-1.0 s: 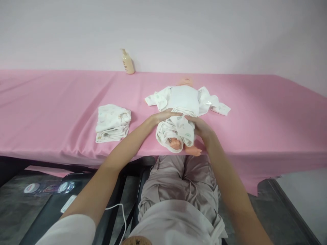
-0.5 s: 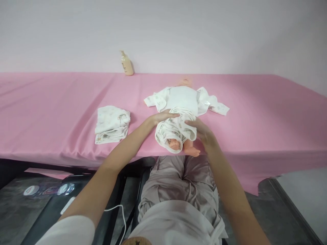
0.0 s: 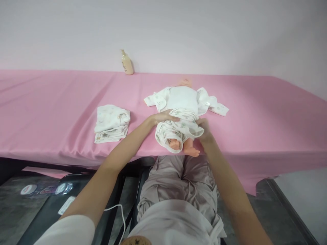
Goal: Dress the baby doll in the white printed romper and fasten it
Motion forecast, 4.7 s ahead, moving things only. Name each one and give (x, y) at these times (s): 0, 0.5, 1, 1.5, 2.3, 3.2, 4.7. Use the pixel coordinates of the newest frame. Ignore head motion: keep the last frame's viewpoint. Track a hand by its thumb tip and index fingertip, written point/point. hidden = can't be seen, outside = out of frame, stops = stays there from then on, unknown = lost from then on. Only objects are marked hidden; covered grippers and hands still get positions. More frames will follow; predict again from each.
left hand: (180, 121)/(185, 117) (178, 122)/(184, 114) (179, 121)/(184, 116) (177, 126)/(186, 119) (176, 116)/(180, 119) (177, 120)/(175, 120) (180, 120)/(182, 118)
right hand: (190, 120)/(188, 120) (185, 121)/(183, 116) (186, 122)/(183, 116) (189, 125)/(191, 124) (184, 119)/(184, 118) (194, 123)/(190, 120) (188, 101)/(202, 89)

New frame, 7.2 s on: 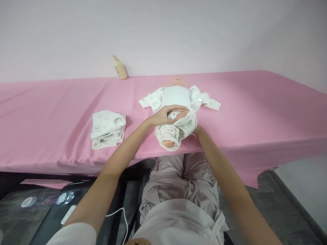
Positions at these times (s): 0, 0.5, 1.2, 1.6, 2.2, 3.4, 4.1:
left hand: (180, 123)/(188, 110) (179, 118)/(184, 116) (174, 112)/(176, 113) (171, 107)/(167, 111) (174, 115)/(175, 115) (191, 140)/(178, 137) (179, 104)/(179, 105)

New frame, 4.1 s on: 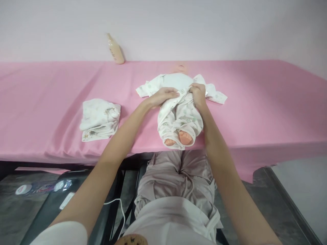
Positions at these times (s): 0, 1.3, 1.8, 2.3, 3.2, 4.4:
white printed romper: (180, 104) (179, 104) (179, 105) (178, 107) (179, 106) (180, 111)
left hand: (181, 95)/(180, 97) (166, 89)/(164, 96) (164, 83)/(167, 88) (164, 90)/(162, 93) (164, 85)/(161, 93) (164, 79)/(162, 87)

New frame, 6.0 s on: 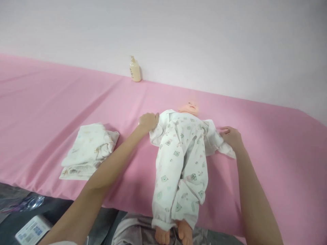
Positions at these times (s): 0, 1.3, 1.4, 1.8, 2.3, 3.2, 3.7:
left hand: (159, 114)/(157, 122) (167, 125)/(176, 122) (170, 123)/(177, 119) (191, 139)/(200, 135) (190, 133)/(190, 123) (194, 111)/(194, 116) (196, 111)/(196, 114)
right hand: (222, 134)/(219, 130) (211, 145)/(218, 147) (212, 149)/(224, 151) (203, 129)/(204, 131) (205, 127)/(207, 125) (202, 124)/(203, 121) (201, 117)/(202, 123)

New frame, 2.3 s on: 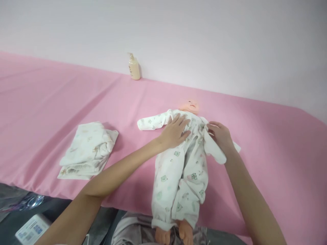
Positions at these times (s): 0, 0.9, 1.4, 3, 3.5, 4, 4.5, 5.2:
left hand: (190, 132)/(190, 122) (194, 110)/(194, 114) (196, 110)/(196, 113) (190, 109)/(195, 110) (187, 107)/(191, 108) (191, 109)/(195, 111) (191, 110)/(195, 110) (191, 110)/(194, 107)
right hand: (205, 126)/(207, 124) (202, 123)/(204, 120) (202, 116)/(202, 121) unknown

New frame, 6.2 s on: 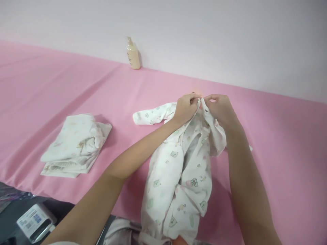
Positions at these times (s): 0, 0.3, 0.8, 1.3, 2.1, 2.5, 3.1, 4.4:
white printed romper: (183, 157) (184, 157) (183, 157) (184, 153) stops
left hand: (196, 100)/(204, 100) (197, 100)/(201, 103) (195, 101)/(201, 100) (198, 105)/(200, 94) (191, 122)/(196, 118) (195, 124)/(194, 123) (195, 124)/(197, 125) (189, 121)/(194, 118)
right hand: (204, 101)/(201, 103) (201, 104)/(200, 104) (197, 106)/(197, 106) (200, 105)/(199, 105) (198, 124)/(195, 124) (200, 126)/(196, 126) (202, 126)/(197, 126) (196, 127)/(191, 124)

